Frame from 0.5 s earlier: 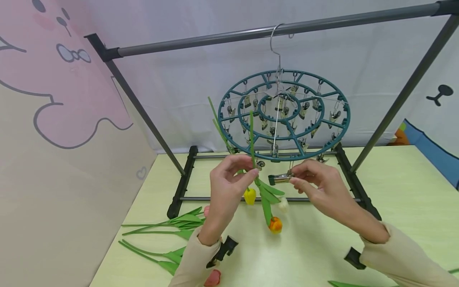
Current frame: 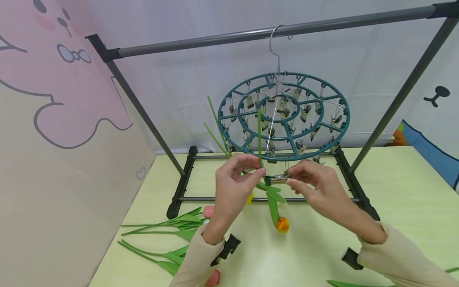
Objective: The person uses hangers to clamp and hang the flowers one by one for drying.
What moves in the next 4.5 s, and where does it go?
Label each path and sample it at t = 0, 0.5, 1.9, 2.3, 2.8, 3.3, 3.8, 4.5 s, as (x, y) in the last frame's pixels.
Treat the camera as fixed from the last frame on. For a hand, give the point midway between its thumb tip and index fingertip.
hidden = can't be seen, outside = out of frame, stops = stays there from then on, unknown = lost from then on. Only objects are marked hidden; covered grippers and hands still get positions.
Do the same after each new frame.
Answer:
round teal clip hanger: (283, 116) (285, 117) (284, 117) (282, 115) (284, 115) (285, 115) (293, 116) (293, 114)
orange tulip: (263, 171) (262, 171) (255, 171) (247, 169) (240, 171) (234, 172) (236, 174) (238, 176)
left hand: (261, 166) (261, 167) (253, 166) (246, 167) (238, 167) (231, 168) (231, 171) (228, 173)
right hand: (286, 181) (284, 181) (278, 182) (282, 187) (289, 194) (298, 198) (314, 204) (331, 218)

